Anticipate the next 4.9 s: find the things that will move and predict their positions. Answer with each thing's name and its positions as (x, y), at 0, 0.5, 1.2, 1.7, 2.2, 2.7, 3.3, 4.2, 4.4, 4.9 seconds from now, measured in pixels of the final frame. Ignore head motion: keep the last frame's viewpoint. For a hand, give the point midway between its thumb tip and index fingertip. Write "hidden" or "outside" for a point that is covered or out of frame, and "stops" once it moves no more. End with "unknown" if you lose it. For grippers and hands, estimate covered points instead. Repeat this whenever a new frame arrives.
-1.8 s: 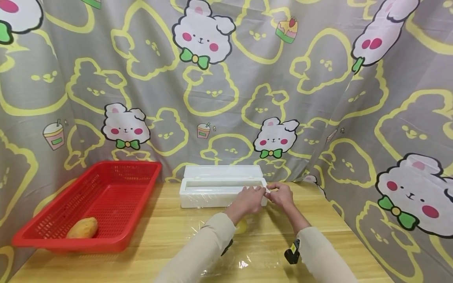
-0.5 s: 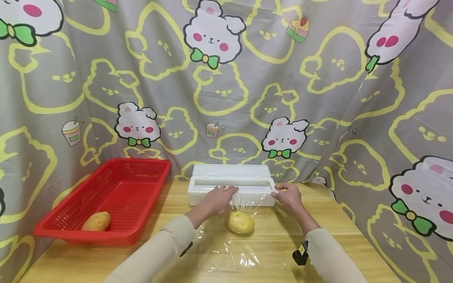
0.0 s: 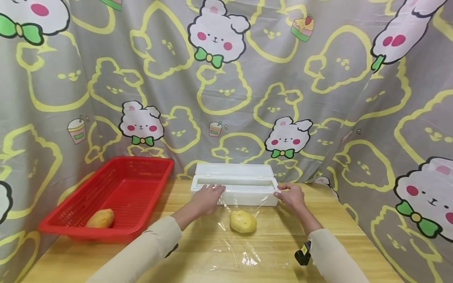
left hand: (220, 196) (211, 196) (210, 196) (208, 196) (192, 195) (193, 195) (202, 200) (196, 275) (194, 270) (194, 263)

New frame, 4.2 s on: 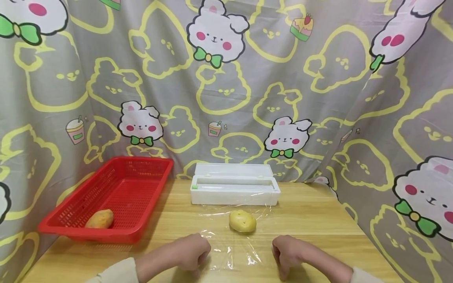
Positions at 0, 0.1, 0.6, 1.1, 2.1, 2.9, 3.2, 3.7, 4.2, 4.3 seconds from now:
yellow potato: (243, 221) (243, 221) (243, 221) (243, 229) stops
sheet of clear plastic wrap: (239, 237) (238, 237) (238, 236) (238, 240) (239, 226) stops
left hand: (196, 275) (194, 270) (193, 263) (189, 273) (199, 221) (200, 216) (201, 221) (202, 223) stops

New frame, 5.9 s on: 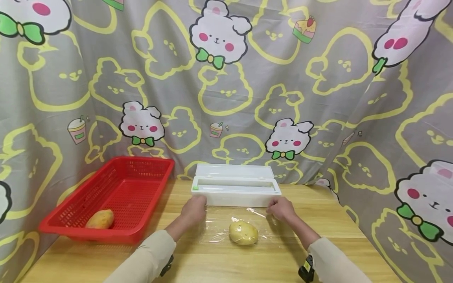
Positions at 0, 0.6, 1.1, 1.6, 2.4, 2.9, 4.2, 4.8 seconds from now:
sheet of clear plastic wrap: (239, 226) (239, 226) (239, 226) (240, 229) (240, 235) stops
left hand: (200, 212) (202, 210) (201, 207) (200, 212) (198, 225) (198, 232) (197, 233) (237, 231)
right hand: (270, 213) (269, 214) (273, 215) (276, 222) (281, 234) (281, 241) (274, 234) (250, 221)

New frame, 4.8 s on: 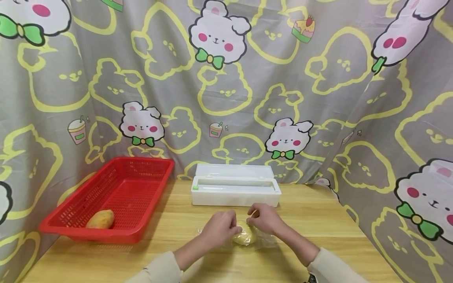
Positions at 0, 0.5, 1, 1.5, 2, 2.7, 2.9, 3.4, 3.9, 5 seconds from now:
sheet of clear plastic wrap: (243, 235) (247, 243) (244, 245) (243, 241) (242, 238) (241, 235) (241, 235) (241, 229) stops
left hand: (237, 231) (238, 226) (239, 225) (237, 266) (235, 276) (235, 274) (239, 268) (237, 259) (238, 252) (239, 241)
right hand: (249, 220) (250, 229) (252, 232) (259, 260) (255, 271) (250, 273) (248, 273) (249, 265) (245, 252) (248, 244)

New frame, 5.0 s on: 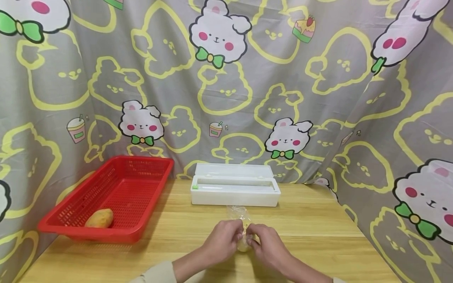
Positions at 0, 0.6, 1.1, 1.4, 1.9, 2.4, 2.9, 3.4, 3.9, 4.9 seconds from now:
left hand: (239, 240) (238, 233) (240, 227) (241, 226) (241, 228) (243, 230) (241, 232) (240, 231) (241, 232) (230, 211)
right hand: (248, 243) (249, 238) (247, 230) (248, 227) (250, 229) (249, 233) (248, 231) (248, 228) (248, 228) (253, 212)

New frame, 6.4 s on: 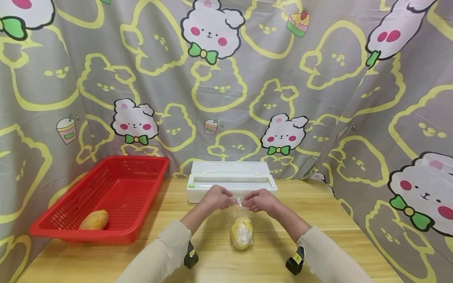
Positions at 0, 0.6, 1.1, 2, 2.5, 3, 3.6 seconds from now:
left hand: (234, 202) (240, 213) (243, 224) (239, 226) (236, 225) stops
right hand: (244, 204) (248, 207) (247, 220) (243, 226) (247, 226) (250, 227) (244, 231)

